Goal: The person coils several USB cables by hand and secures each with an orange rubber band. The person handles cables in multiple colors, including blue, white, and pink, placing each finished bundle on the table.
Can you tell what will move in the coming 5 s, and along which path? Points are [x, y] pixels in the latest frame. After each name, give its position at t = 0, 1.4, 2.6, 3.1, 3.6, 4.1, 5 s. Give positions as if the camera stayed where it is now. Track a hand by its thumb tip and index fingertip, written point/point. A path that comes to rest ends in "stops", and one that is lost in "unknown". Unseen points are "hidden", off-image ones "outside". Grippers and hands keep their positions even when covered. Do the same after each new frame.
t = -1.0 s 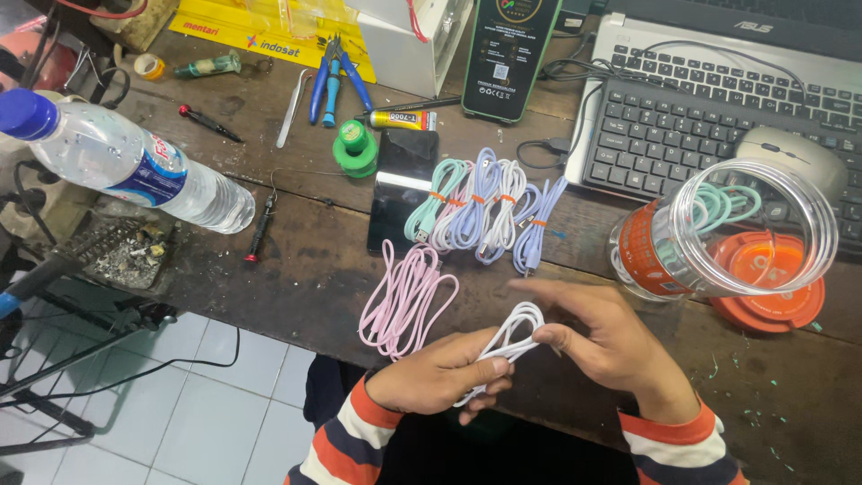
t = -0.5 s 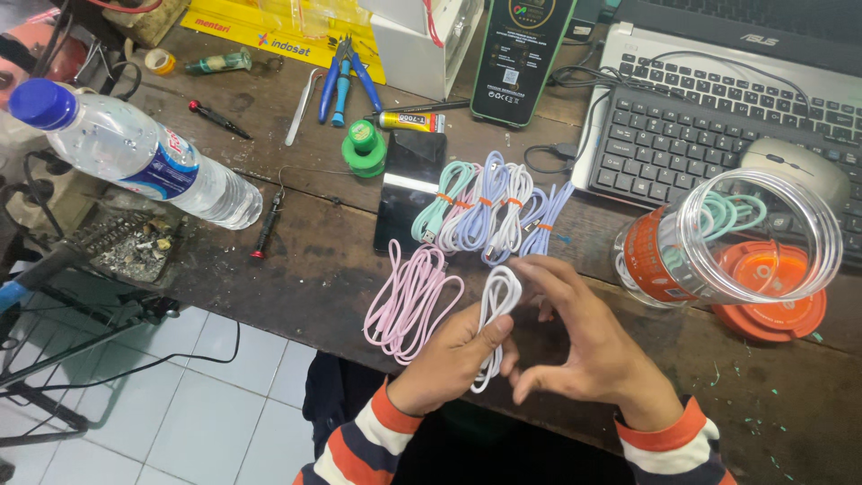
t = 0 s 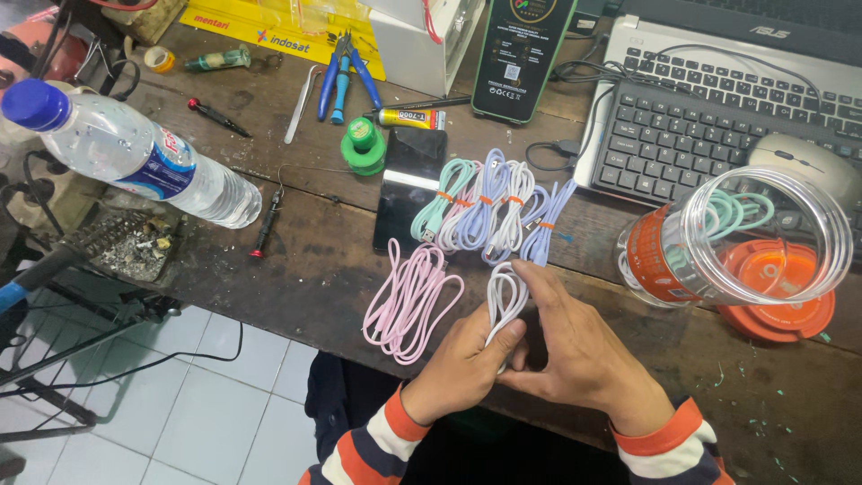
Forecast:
white coiled USB cable: [504, 313] [530, 349] [475, 288] [499, 295] [512, 294] [511, 295] [497, 300]
orange rubber band: hidden hidden [540, 310] [534, 295] hidden hidden [517, 305]
left hand: [521, 323]/[527, 327] [521, 353]/[510, 378] [475, 295]/[488, 312] [497, 304]/[525, 291] [513, 303]/[528, 312] [512, 303]/[529, 309] [498, 309]/[510, 327]
right hand: [500, 374]/[521, 267] [514, 367]/[515, 342] [544, 315]/[563, 317] [544, 301]/[549, 298] [534, 301]/[533, 291] [533, 304]/[533, 297] [517, 317]/[522, 300]

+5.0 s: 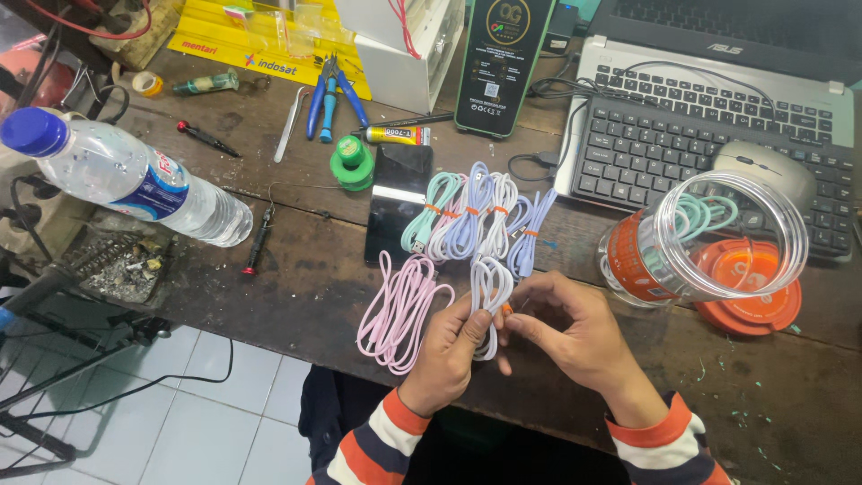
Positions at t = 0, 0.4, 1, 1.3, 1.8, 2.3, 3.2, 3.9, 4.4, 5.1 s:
white coiled USB cable: [488, 304] [490, 306] [483, 313] [489, 319] [477, 310] [484, 311] [493, 327] [511, 335] [512, 335] [488, 303]
orange rubber band: [506, 309] [508, 310] [516, 316] [527, 322] [516, 315] [516, 323] [514, 307] [510, 339] [506, 339] [485, 307]
left hand: [488, 313]/[501, 329] [489, 314]/[503, 329] [482, 320]/[492, 340] [487, 327]/[498, 347] [475, 315]/[481, 335] [484, 316]/[487, 336] [498, 345]/[501, 317] [502, 350]/[500, 339] [502, 351]/[504, 298] [486, 320]/[487, 298]
right hand: [507, 320]/[511, 303] [513, 315]/[514, 320] [534, 307]/[541, 310] [545, 309]/[558, 313] [561, 314]/[561, 283] [538, 326]/[538, 269] [521, 325]/[580, 245] [515, 349]/[543, 257] [507, 359]/[539, 244] [541, 296]/[542, 263]

